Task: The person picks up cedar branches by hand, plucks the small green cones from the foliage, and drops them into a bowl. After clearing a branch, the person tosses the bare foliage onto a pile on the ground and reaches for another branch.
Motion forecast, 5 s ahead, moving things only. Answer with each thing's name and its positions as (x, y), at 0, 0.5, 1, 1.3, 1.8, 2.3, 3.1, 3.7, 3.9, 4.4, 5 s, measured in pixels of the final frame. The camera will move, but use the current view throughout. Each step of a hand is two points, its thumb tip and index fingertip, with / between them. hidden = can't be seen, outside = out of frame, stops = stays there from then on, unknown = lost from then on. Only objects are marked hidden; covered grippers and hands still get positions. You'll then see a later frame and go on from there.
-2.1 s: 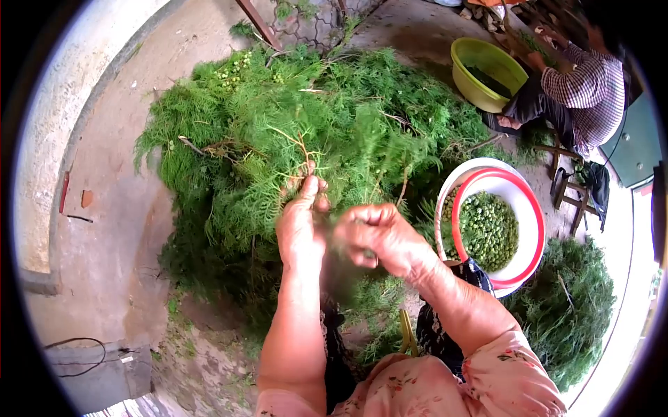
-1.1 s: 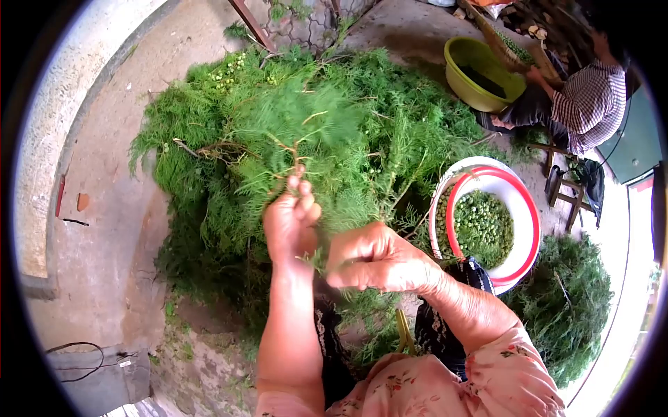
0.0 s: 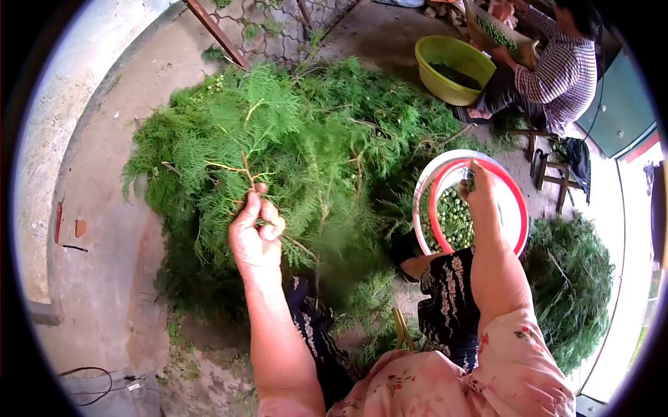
large forked cedar branch: (287, 162) (276, 183) (260, 173) (274, 180) (320, 118) (347, 64) (352, 63) (243, 134) (236, 150) (264, 163) (284, 163)
left hand: (247, 192)/(261, 186) (213, 205)/(226, 192) (204, 205)/(217, 190) (209, 203)/(220, 188) (241, 198)/(242, 193) (278, 195)/(282, 194) (307, 195)/(292, 180) (262, 188)/(250, 181) (258, 192)/(245, 191) (268, 201)/(252, 195) (270, 201)/(257, 195)
right hand: (471, 161)/(469, 166) (469, 172)/(468, 172) (350, 249)/(351, 202) (314, 244)/(338, 199) (341, 177)/(342, 188) (360, 156)/(348, 177) (370, 147)/(334, 165) (313, 203)/(319, 232) (313, 213)/(316, 213) (321, 219)/(330, 182) (316, 240)/(330, 216)

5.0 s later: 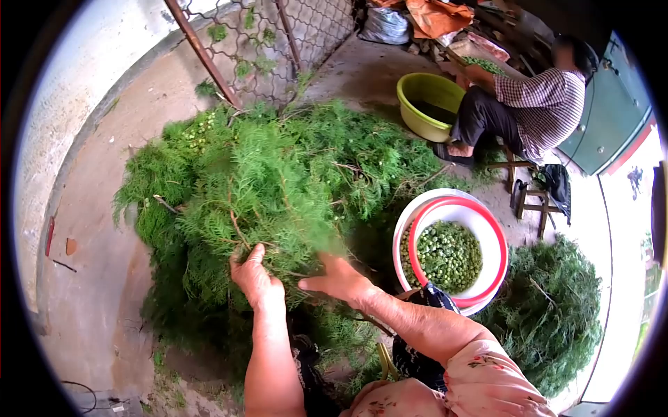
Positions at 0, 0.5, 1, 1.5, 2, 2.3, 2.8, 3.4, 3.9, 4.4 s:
large forked cedar branch: (271, 208) (283, 220) (558, 220) (532, 351) hidden hidden hidden hidden hidden hidden
small forked cedar branch: hidden hidden hidden hidden hidden hidden hidden hidden (309, 349) (284, 369)
left hand: (259, 245)/(247, 238) (257, 249)/(243, 237) (280, 290)/(285, 276) (218, 372)/(221, 355) (217, 414)/(218, 401) (214, 409)/(215, 395) (202, 359)/(203, 349) (193, 341)/(194, 335) (218, 342)/(220, 336) (301, 353)/(300, 354)
right hand: (302, 282)/(313, 259) (323, 305)/(323, 305) (548, 273)/(545, 274) (551, 292)/(551, 291) (442, 314)/(443, 301) (431, 320)/(428, 310) (348, 338)/(342, 330) (350, 354)/(354, 348) (338, 338)/(339, 336) (319, 335)/(321, 330)

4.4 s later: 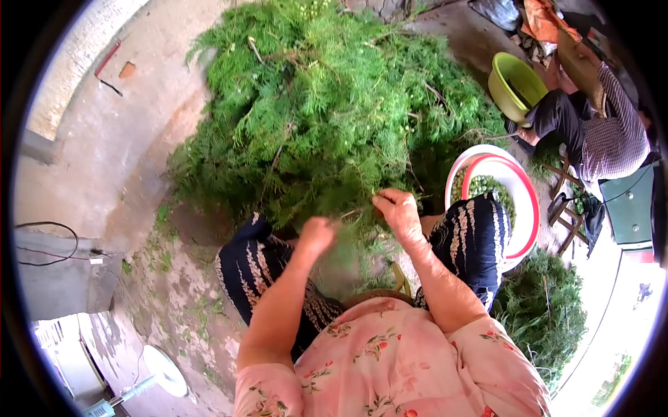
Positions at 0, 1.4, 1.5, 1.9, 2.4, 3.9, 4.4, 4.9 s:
small forked cedar branch: (350, 196) (372, 183) (366, 182) (311, 149) (309, 128) stops
left hand: (337, 223)/(333, 226) (354, 228)/(353, 220) (352, 229)/(345, 217) (363, 239)/(359, 231) (387, 292)/(387, 281) (303, 193)/(298, 180) (300, 158)/(296, 144) (292, 153)/(288, 139)
right hand: (376, 199)/(377, 197) (377, 211)/(375, 213) (375, 211)/(377, 211) (360, 128)/(368, 123) (417, 164)/(414, 158) (379, 187)/(377, 186) (359, 231)/(360, 232) (350, 219)/(350, 222)

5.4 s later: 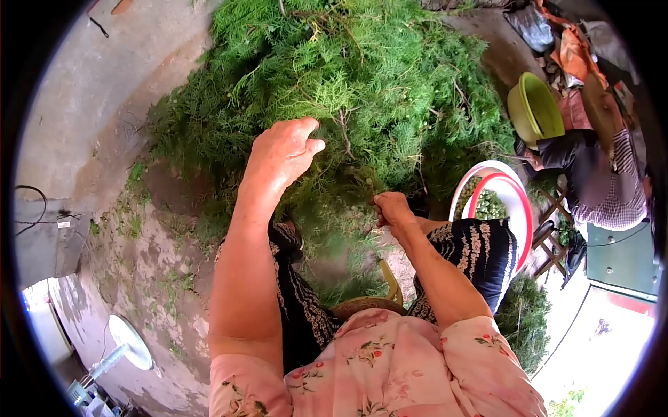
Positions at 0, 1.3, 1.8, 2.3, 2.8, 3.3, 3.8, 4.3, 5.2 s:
cedar sprig with green cones: (342, 195) (362, 58) (390, 45) (401, 62) (402, 50) (394, 37) (388, 34) (385, 37) (396, 48)
left hand: (319, 145)/(312, 127) (364, 96)/(363, 90) (392, 93)/(387, 79) (394, 100)/(393, 88) (389, 93)/(390, 88) (379, 72)/(377, 73) (376, 72)/(376, 78) (366, 66)/(371, 81) (396, 82)/(391, 82)
right hand: (375, 196)/(377, 207) (393, 95)/(388, 89) (402, 88)/(397, 58) (399, 96)/(395, 78) (399, 83)/(396, 78) (395, 78)/(395, 72) (391, 83)/(385, 84) (409, 73)/(399, 71) (402, 76)/(400, 79)

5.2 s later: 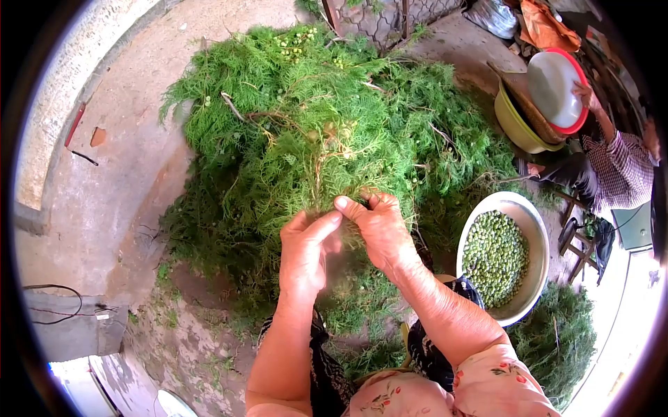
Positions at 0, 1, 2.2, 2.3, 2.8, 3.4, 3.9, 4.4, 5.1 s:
cedar sprig with green cones: (326, 167) (324, 177) (330, 192) (321, 190) (303, 190) (304, 186) (298, 188) (278, 204) (286, 198)
left hand: (334, 208)/(330, 210) (322, 223)/(332, 235) (328, 216)/(331, 207) (322, 215)/(324, 203) (317, 206)/(325, 212) (319, 206)/(329, 203) (322, 209)/(326, 207) (320, 216)/(310, 207) (300, 210)/(305, 221)
right hand: (340, 198)/(341, 198) (403, 159)/(398, 165) (338, 212)/(343, 199) (330, 229)/(330, 206) (334, 213)/(337, 211) (356, 198)/(362, 198) (366, 186)/(369, 191) (378, 174)/(375, 177) (346, 190)/(348, 188)

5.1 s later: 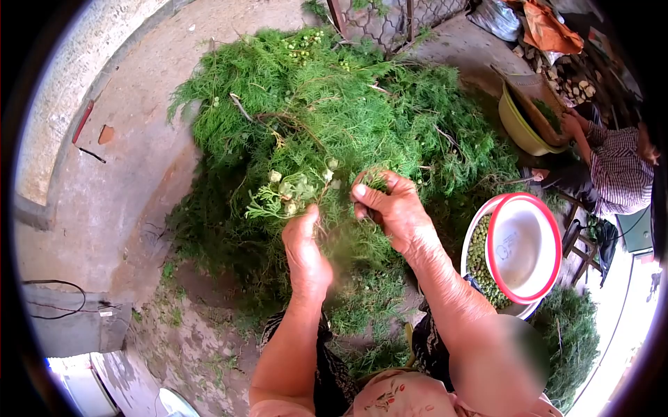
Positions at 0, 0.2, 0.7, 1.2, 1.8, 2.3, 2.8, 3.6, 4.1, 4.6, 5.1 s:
cedar sprig with green cones: (295, 195) (304, 194) (312, 197) (312, 198) (314, 202) (309, 197) (311, 198) (336, 230) (364, 321) (368, 349) (369, 335)
left hand: (309, 207)/(313, 218) (315, 210)/(314, 219) (316, 213)/(305, 198) (315, 214)/(304, 200) (317, 214)/(306, 198) (319, 210)/(310, 198) (320, 213)/(314, 198) (354, 238)/(347, 239) (380, 330)/(370, 324) (384, 353)/(377, 347) (386, 339)/(377, 332)
right hand: (354, 188)/(356, 185) (351, 191)/(352, 189) (362, 177)/(355, 189) (355, 184)/(355, 196) (339, 196)/(334, 208) (328, 216)/(332, 218) (324, 230)/(323, 231) (352, 273)/(353, 271) (372, 352)/(369, 351) (378, 382)/(372, 384) (393, 392)/(385, 389)

